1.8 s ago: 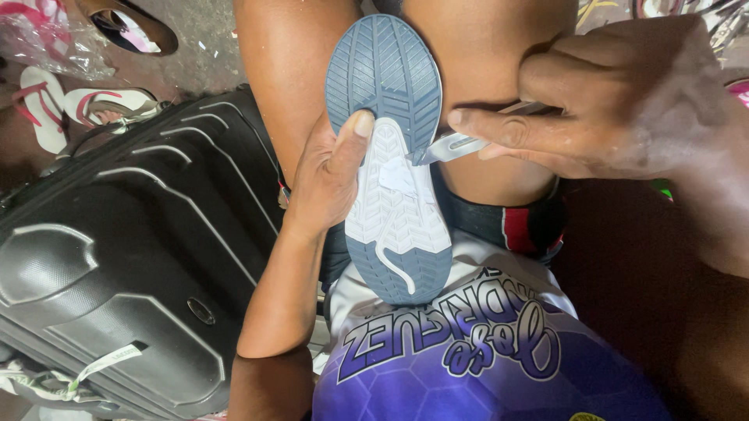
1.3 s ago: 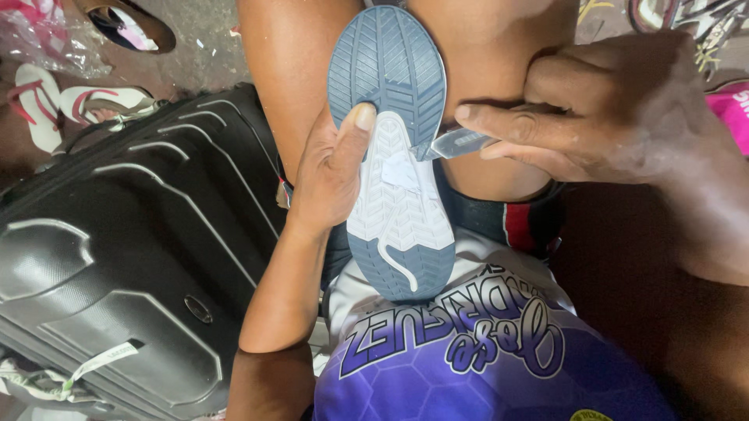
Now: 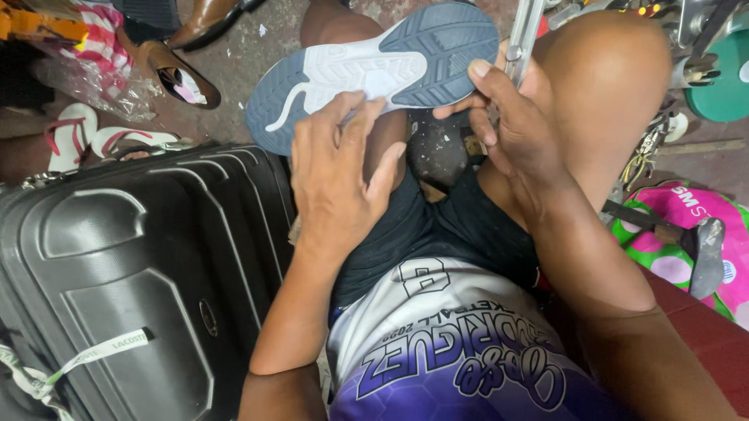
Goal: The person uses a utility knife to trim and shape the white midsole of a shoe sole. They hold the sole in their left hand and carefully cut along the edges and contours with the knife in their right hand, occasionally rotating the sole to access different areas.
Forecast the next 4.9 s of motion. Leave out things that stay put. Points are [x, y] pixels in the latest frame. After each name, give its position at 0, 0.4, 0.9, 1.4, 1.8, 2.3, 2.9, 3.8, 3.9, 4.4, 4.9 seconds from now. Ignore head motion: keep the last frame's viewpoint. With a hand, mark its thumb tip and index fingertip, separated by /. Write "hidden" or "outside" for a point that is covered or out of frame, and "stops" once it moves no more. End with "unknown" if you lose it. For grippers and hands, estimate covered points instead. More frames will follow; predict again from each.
sneaker with blue and white sole: [372, 77] [363, 85] [367, 85] [371, 82] [381, 85] [387, 94] [411, 109] [447, 157] [445, 156] [409, 130] [397, 127]
metal utility knife: [518, 47] [505, 59] [514, 55] [517, 51] [513, 60] [544, 42] [550, 47] [561, 62] [558, 65] [493, 152] [471, 152]
left hand: [400, 147]/[378, 99] [398, 123]/[390, 101] [402, 124]/[392, 116] [407, 143]/[401, 125] [378, 139]/[312, 78] [399, 139]/[353, 52] [431, 160]/[373, 72] [431, 175]/[428, 107] [429, 173]/[423, 105] [391, 149]/[379, 80] [381, 141]/[376, 80]
right hand: [481, 64]/[471, 61] [472, 76]/[457, 72] [475, 78]/[464, 61] [479, 68]/[459, 60] [490, 67]/[471, 69] [509, 66]/[488, 46] [521, 60]/[515, 71] [530, 87]/[525, 99] [531, 77]/[523, 87] [500, 167]/[495, 137] [481, 167]/[482, 139]

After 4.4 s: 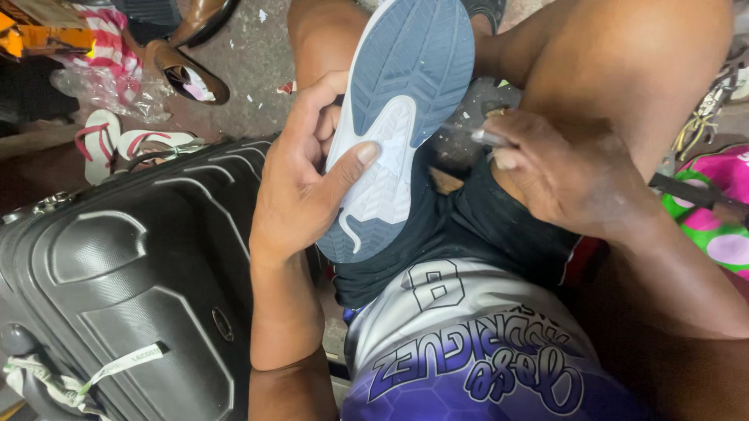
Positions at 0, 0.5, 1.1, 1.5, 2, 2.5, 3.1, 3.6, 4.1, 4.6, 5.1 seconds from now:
sneaker with blue and white sole: [393, 129] [383, 124] [382, 126] [377, 126] [374, 127] [375, 123] [385, 124] [385, 128] stops
metal utility knife: [494, 139] [472, 139] [464, 140] [456, 138] [449, 137] [447, 135] [448, 135] [450, 143] [454, 144] [461, 148] [455, 145]
left hand: [375, 152]/[353, 77] [367, 142]/[355, 74] [369, 142]/[362, 79] [362, 140]/[363, 75] [362, 141]/[361, 73] [361, 135]/[359, 77] [378, 137]/[367, 77] [372, 141]/[366, 78] [374, 142]/[371, 83] stops
right hand: [504, 155]/[495, 122] [484, 155]/[483, 123] [470, 155]/[473, 125] [463, 150]/[471, 130] [452, 149]/[461, 129] [460, 145]/[467, 124] [455, 142]/[474, 137] [458, 150]/[476, 151] [464, 153]/[487, 153] [472, 159]/[491, 151] [464, 153]/[489, 147]

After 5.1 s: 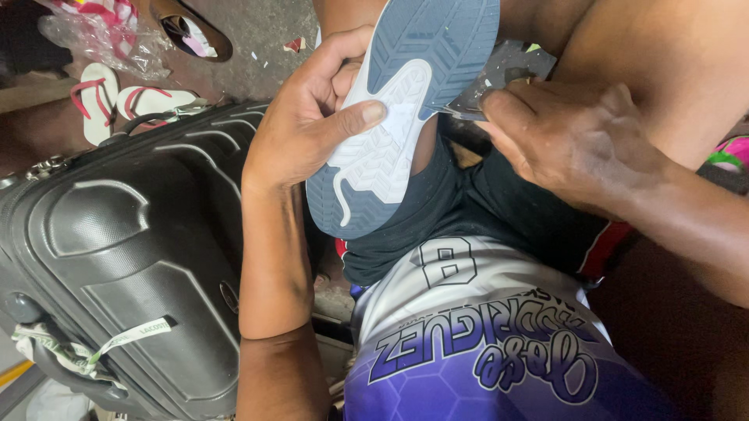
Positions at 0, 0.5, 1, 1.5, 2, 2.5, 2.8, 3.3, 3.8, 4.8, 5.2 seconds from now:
sneaker with blue and white sole: [400, 102] [401, 97] [399, 91] [403, 98] [405, 98] [405, 101] [406, 102] [404, 114] [422, 173] [432, 168] [428, 164]
metal utility knife: [477, 116] [482, 110] [482, 105] [487, 113] [478, 110] [481, 113] [486, 116] [512, 143] [493, 182] [501, 173] [499, 168]
left hand: [384, 113]/[388, 39] [380, 109]/[382, 42] [382, 105]/[379, 40] [390, 114]/[382, 45] [396, 116]/[383, 48] [395, 116]/[383, 47] [395, 115]/[383, 47] [386, 123]/[377, 56] [398, 168]/[398, 110] [408, 166]/[402, 113] [407, 165]/[400, 111]
right hand: [487, 125]/[516, 118] [504, 126]/[521, 109] [502, 125]/[520, 102] [498, 124]/[509, 98] [502, 125]/[529, 113] [493, 127]/[518, 119] [498, 130]/[522, 124] [524, 161]/[518, 112] [485, 207]/[499, 162] [487, 189]/[514, 161] [488, 188]/[516, 156]

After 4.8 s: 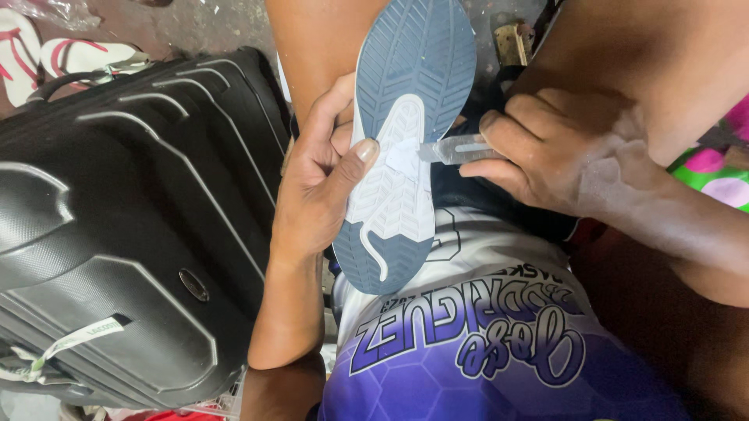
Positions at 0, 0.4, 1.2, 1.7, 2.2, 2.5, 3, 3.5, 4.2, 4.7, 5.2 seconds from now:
sneaker with blue and white sole: [400, 145] [397, 140] [395, 137] [399, 138] [400, 138] [399, 135] [399, 140] [403, 138] [401, 139] [389, 137] [364, 112]
metal utility knife: [477, 147] [476, 142] [481, 133] [481, 137] [482, 135] [477, 133] [485, 137] [489, 131] [487, 132] [492, 139] [487, 106]
left hand: [372, 144]/[363, 80] [372, 143]/[361, 77] [372, 143]/[356, 77] [375, 143]/[360, 79] [377, 144]/[362, 73] [379, 143]/[361, 77] [378, 144]/[361, 69] [382, 146]/[365, 77] [381, 145]/[366, 80] [366, 147]/[350, 76] [341, 118]/[320, 41]
right hand: [463, 166]/[492, 133] [465, 164]/[495, 127] [470, 152]/[505, 115] [471, 157]/[501, 115] [475, 158]/[505, 114] [465, 156]/[499, 121] [471, 152]/[501, 111] [482, 147]/[513, 106] [481, 156]/[507, 110] [483, 189]/[510, 129] [490, 128]/[499, 89]

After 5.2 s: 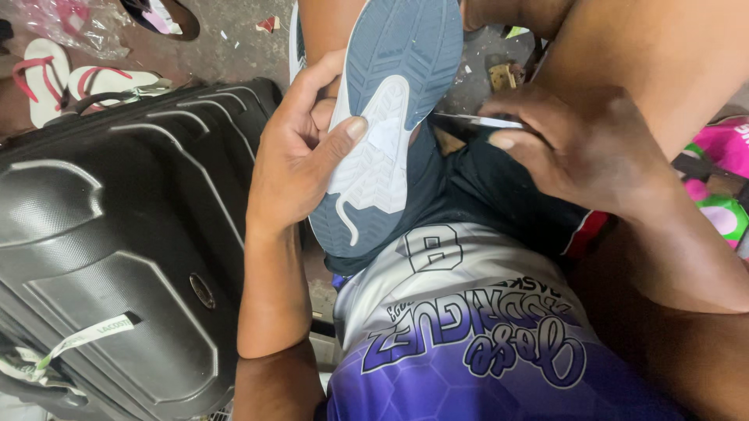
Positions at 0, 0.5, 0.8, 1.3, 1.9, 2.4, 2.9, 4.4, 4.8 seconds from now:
sneaker with blue and white sole: [384, 122] [376, 121] [372, 121] [371, 117] [376, 116] [377, 112] [381, 114] [388, 129] [405, 130]
metal utility knife: [491, 122] [476, 124] [475, 125] [477, 121] [466, 122] [460, 111] [465, 115] [526, 47] [499, 59]
left hand: [364, 126]/[349, 60] [352, 123]/[344, 53] [346, 121]/[347, 54] [344, 118]/[344, 56] [356, 123]/[349, 53] [356, 115]/[345, 48] [360, 116]/[350, 56] [359, 132]/[352, 71] [386, 139]/[355, 82]
right hand: [494, 141]/[502, 107] [475, 132]/[480, 114] [472, 130]/[477, 111] [470, 126]/[484, 112] [465, 125]/[475, 109] [463, 123]/[486, 110] [480, 125]/[496, 112] [487, 104]/[495, 85] [461, 73]/[468, 21]

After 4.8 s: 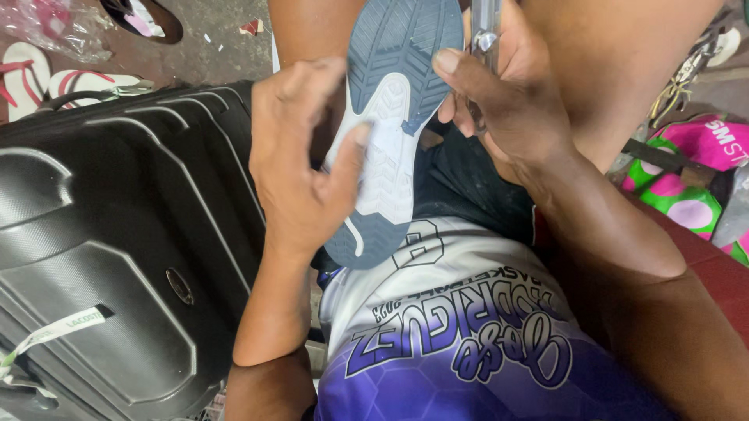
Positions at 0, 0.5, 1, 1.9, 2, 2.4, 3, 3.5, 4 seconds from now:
sneaker with blue and white sole: [390, 122] [387, 121] [388, 126] [390, 127] [390, 128] [398, 133] [377, 132] [375, 138] [385, 137]
metal utility knife: [483, 49] [478, 57] [475, 61] [481, 62] [481, 63] [488, 65] [476, 113] [442, 163] [439, 161]
left hand: [370, 128]/[337, 66] [366, 152]/[351, 134] [405, 147]/[389, 128] [419, 148]/[402, 135] [414, 149]/[402, 139] [360, 136]/[334, 90] [353, 113]/[315, 41] [337, 109]/[315, 45] [352, 108]/[331, 49]
right hand: [445, 62]/[453, 11] [438, 61]/[446, 14] [432, 71]/[444, 19] [437, 80]/[450, 26] [433, 80]/[452, 43] [446, 85]/[452, 37] [486, 128]/[476, 95] [449, 181]/[438, 140] [449, 179]/[440, 139]

